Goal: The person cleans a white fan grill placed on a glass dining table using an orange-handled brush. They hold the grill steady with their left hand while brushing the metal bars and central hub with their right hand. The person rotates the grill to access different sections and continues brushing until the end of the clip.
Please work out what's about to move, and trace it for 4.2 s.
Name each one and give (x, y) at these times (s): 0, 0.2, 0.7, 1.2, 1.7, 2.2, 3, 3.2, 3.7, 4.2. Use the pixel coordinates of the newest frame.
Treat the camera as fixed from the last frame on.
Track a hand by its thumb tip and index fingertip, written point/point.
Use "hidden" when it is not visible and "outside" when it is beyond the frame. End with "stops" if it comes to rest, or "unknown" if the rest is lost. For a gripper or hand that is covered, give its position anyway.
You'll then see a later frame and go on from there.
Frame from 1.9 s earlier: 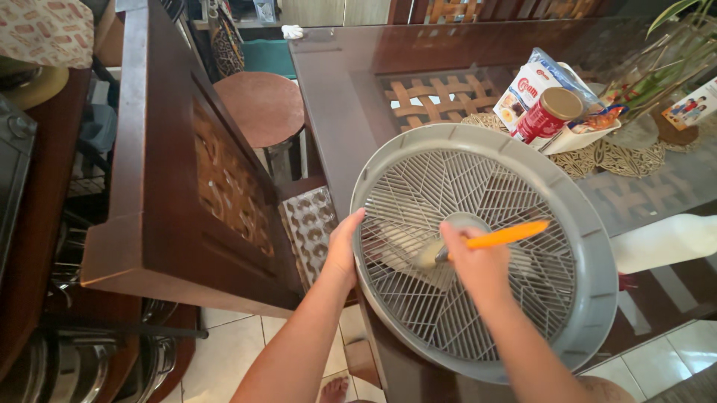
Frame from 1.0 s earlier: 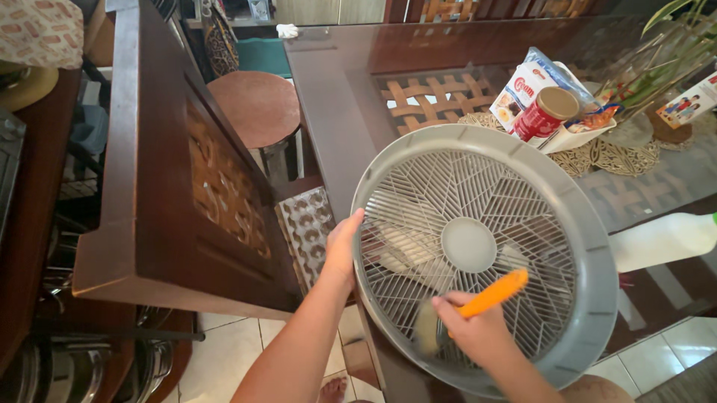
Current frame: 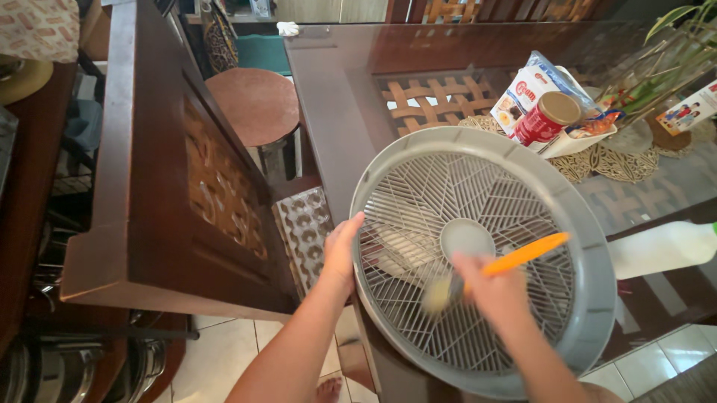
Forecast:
orange-handled brush: (491, 270) (464, 277) (540, 274) (473, 331) (475, 319) (479, 321) (489, 309) (494, 290) (487, 318) (497, 302)
left hand: (358, 216)/(367, 221) (359, 215)/(368, 218) (376, 213)/(353, 179) (429, 286)/(435, 217) (428, 289)/(432, 219) (430, 300)/(431, 215) stops
right hand: (454, 261)/(459, 276) (436, 257)/(445, 266) (504, 264)/(498, 261) (446, 322)/(448, 318) (447, 315)/(449, 313) (449, 321)/(450, 319) (468, 299)/(467, 298) (464, 296)/(464, 295) (463, 310)/(463, 306) (470, 298)/(471, 295)

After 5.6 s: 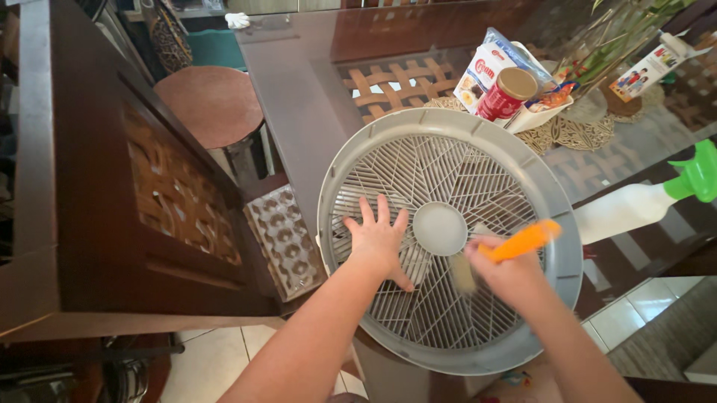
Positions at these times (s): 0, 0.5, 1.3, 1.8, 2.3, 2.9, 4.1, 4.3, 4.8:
orange-handled brush: (497, 254) (485, 301) (498, 323) (486, 320) (496, 281) (513, 312) (515, 304) (503, 282) (502, 277)
right hand: (468, 262)/(470, 256) (457, 294)/(458, 290) (472, 318)/(474, 313) (460, 321)/(460, 326) (471, 277)/(469, 261) (496, 321)/(485, 305) (498, 312)/(494, 301) (486, 286)/(484, 271) (480, 285)/(483, 279)

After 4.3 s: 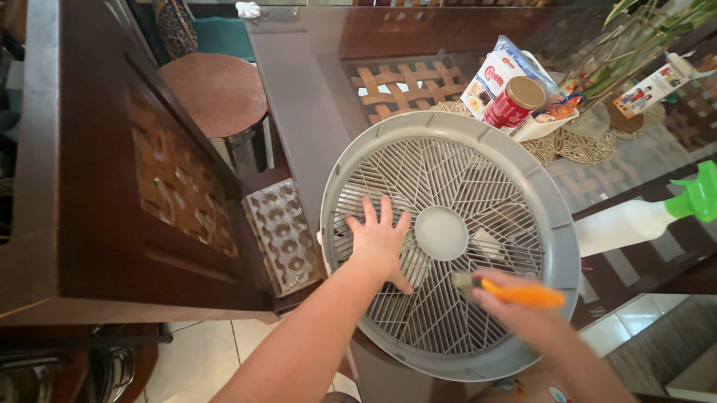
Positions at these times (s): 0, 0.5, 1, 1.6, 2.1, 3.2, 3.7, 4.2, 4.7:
orange-handled brush: (501, 291) (499, 285) (500, 253) (507, 269) (545, 291) (512, 297) (506, 309) (533, 287) (516, 253)
left hand: (404, 298)/(403, 211) (405, 296)/(405, 208) (403, 298)/(403, 209) (403, 297)/(404, 209) (403, 297)/(403, 210) (405, 297)/(406, 210) (404, 298)/(404, 210) (406, 295)/(408, 207) (456, 299)/(449, 216)
right hand: (484, 294)/(482, 278) (478, 293)/(480, 286) (479, 264)/(479, 252) (493, 282)/(490, 279) (521, 293)/(520, 284) (490, 314)/(494, 307) (489, 313)/(484, 307) (506, 293)/(506, 285) (491, 245)/(493, 229)

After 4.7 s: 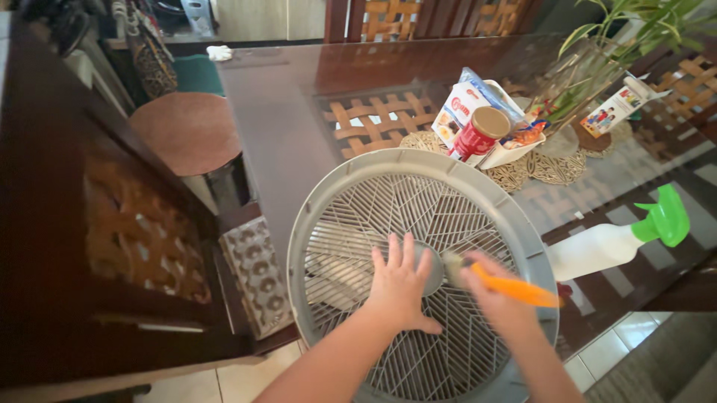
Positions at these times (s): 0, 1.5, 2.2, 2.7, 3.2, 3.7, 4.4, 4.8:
orange-handled brush: (493, 282) (501, 293) (527, 323) (546, 306) (539, 292) (515, 290) (532, 288) (565, 270)
right hand: (467, 275)/(468, 258) (488, 311)/(491, 298) (520, 331)/(519, 313) (523, 314)/(529, 307) (514, 293)/(523, 284) (496, 293)/(500, 277) (517, 296)/(516, 281) (529, 276)/(537, 267)

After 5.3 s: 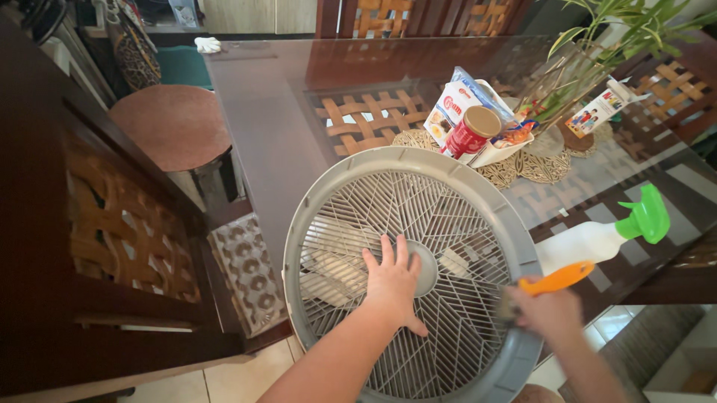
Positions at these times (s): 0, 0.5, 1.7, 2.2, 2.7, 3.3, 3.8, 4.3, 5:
orange-handled brush: (538, 288) (507, 298) (536, 273) (555, 255) (527, 257) (529, 243) (547, 231) (518, 238) (536, 223)
right hand: (510, 289)/(514, 285) (497, 299)/(503, 283) (510, 268)/(511, 265) (521, 249)/(521, 246) (501, 250)/(503, 245) (498, 243)/(494, 241) (511, 223)/(510, 225) (488, 229)/(487, 228) (503, 221)/(498, 227)

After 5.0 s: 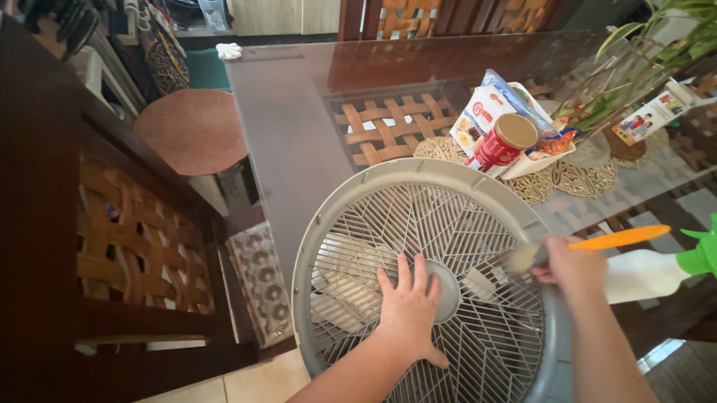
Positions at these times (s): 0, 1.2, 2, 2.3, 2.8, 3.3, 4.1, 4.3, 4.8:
orange-handled brush: (580, 246) (525, 279) (567, 218) (550, 212) (528, 229) (562, 231) (508, 213) (525, 199) (523, 213)
right hand: (540, 242)/(534, 247) (505, 266)/(508, 267) (530, 213)/(531, 214) (516, 215)/(515, 221) (502, 227)/(498, 232) (528, 230)/(526, 233) (484, 216)/(485, 223) (498, 194)/(499, 198) (499, 198)/(498, 198)

